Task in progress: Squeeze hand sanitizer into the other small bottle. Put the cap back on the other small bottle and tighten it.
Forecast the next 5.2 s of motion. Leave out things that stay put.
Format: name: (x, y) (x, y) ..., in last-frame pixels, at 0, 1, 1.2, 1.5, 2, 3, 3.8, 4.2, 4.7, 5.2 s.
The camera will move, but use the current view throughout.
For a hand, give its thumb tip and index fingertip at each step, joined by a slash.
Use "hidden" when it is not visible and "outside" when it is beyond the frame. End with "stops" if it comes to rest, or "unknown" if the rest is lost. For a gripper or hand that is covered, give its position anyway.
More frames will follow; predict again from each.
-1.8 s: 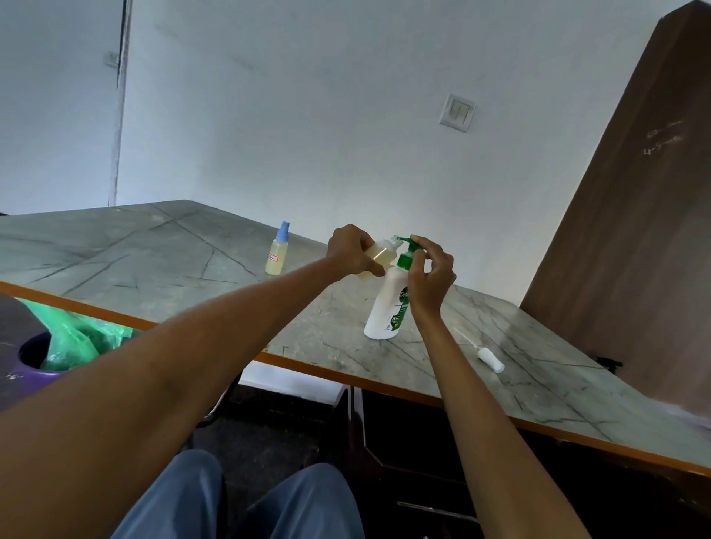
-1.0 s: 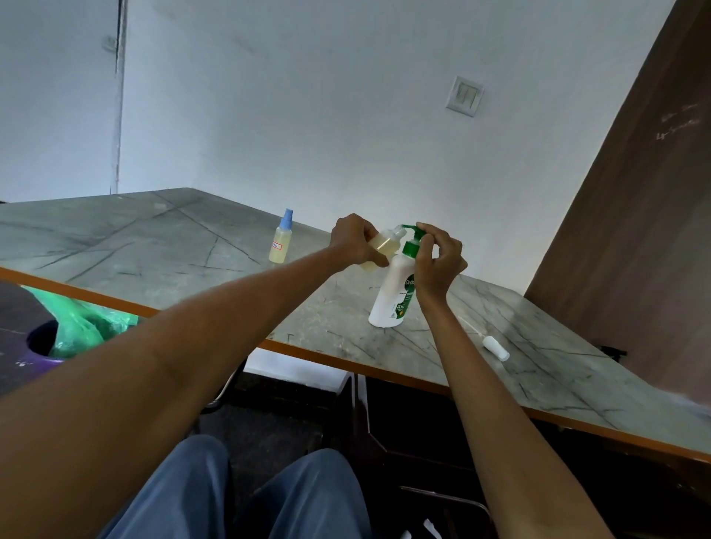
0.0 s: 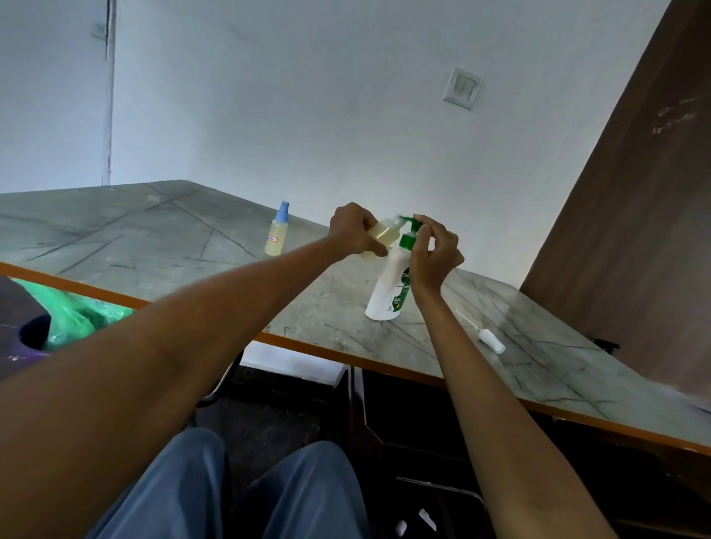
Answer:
small clear bottle of yellow liquid: (381, 236) (379, 237) (381, 237) (371, 244) (355, 273) (335, 284) (311, 274) stops
white spray cap with tube: (491, 341) (491, 341) (491, 341) (491, 341) (492, 306) (495, 210) (363, 191) (339, 189) (342, 195) (322, 232)
left hand: (388, 254)/(375, 233) (388, 254)/(374, 232) (389, 255)/(375, 233) (382, 260)/(364, 242) (364, 285)/(348, 263) (346, 291)/(328, 273) (321, 280)/(303, 261) stops
right hand: (430, 227)/(412, 218) (427, 230)/(411, 218) (427, 231)/(411, 220) (423, 225)/(407, 210) (456, 253)/(451, 240) (474, 200)/(488, 196) (353, 197)/(356, 184) (333, 197)/(333, 184) (336, 205)/(336, 191) (314, 240)/(320, 229)

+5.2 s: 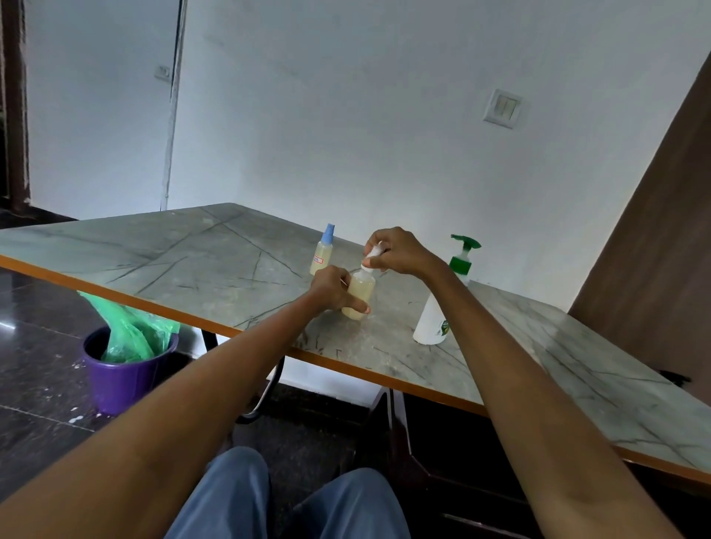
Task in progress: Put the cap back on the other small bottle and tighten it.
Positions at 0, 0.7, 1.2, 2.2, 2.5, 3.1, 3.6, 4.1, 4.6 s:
small clear bottle of yellow liquid: (359, 295) (360, 294) (360, 293) (359, 293) (360, 293) (359, 293) (319, 274) (289, 252) (285, 250)
white spray cap with tube: (374, 256) (370, 260) (370, 258) (369, 260) (370, 259) (370, 260) (331, 243) (296, 223) (294, 222)
left hand: (368, 301)/(349, 283) (369, 303)/(350, 283) (369, 302)/(350, 281) (367, 301)/(350, 281) (368, 303)/(350, 281) (368, 301)/(350, 280) (330, 285)/(313, 264) (296, 266)/(281, 250) (293, 264)/(272, 241)
right hand: (363, 262)/(367, 252) (359, 260)/(368, 256) (371, 267)/(369, 242) (362, 261)/(376, 219) (358, 259)/(378, 224) (365, 266)/(373, 232) (327, 250)/(340, 218) (290, 229)/(307, 204) (301, 200)/(321, 180)

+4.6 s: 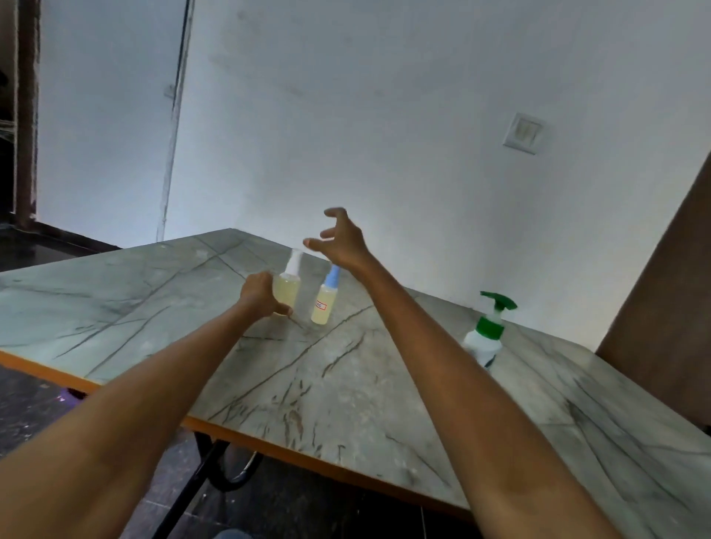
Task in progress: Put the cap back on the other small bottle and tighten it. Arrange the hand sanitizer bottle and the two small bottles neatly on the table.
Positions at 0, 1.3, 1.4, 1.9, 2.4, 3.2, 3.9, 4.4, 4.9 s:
white and green sanitizer pump bottle: (481, 350) (461, 351) (460, 345) (461, 294) (454, 306) stops
small clear bottle of yellow liquid: (284, 293) (286, 293) (286, 293) (286, 293) (286, 293) (286, 293) (286, 293) (286, 293) (309, 286)
white spray cap with tube: (294, 262) (295, 261) (295, 261) (295, 261) (295, 261) (295, 261) (295, 261) (295, 261) (316, 256)
small bottle with blue cap: (325, 300) (325, 300) (325, 300) (325, 300) (325, 300) (325, 300) (325, 300) (327, 298) (360, 290)
left hand: (292, 310)/(270, 282) (448, 357)/(437, 332) (448, 353)/(437, 330) (450, 297)/(441, 287) (442, 309)/(438, 296) (454, 307)/(444, 293) (409, 273)/(400, 279) (269, 299)/(266, 258) (314, 293)/(305, 275)
right hand: (303, 242)/(326, 218) (467, 350)/(475, 322) (466, 344)/(474, 319) (466, 293)/(473, 274) (460, 306)/(465, 289) (468, 266)/(464, 261) (462, 254)/(459, 246) (318, 287)/(335, 272) (360, 291)/(366, 280)

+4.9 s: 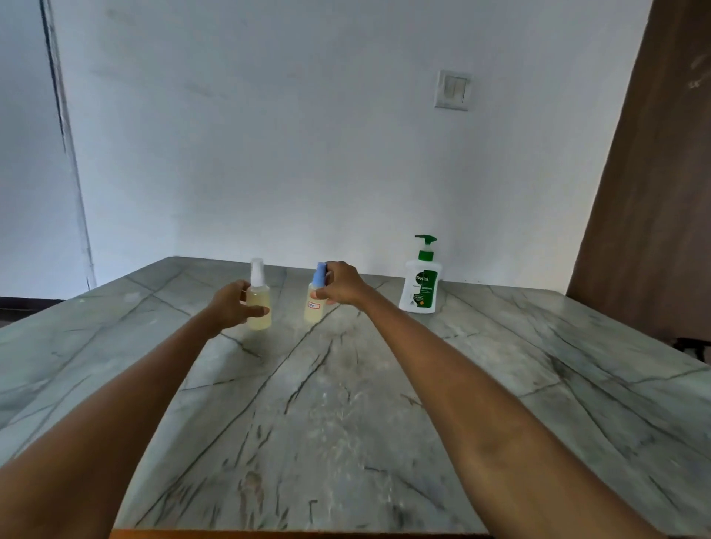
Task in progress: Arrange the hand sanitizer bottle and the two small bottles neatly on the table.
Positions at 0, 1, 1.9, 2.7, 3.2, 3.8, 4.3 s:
small clear bottle of yellow liquid: (259, 307) (323, 287) stops
white spray cap with tube: (258, 272) (325, 262) stops
small bottle with blue cap: (315, 298) (359, 288) (351, 287) stops
left hand: (265, 313)/(252, 295) (327, 292)/(316, 276) (321, 293)/(311, 276) (320, 283)/(314, 270) (322, 263)/(317, 258) (325, 263)/(317, 261) (330, 270)/(317, 263)
right hand: (315, 299)/(320, 285) (359, 287)/(360, 276) (348, 285)/(353, 276) stops

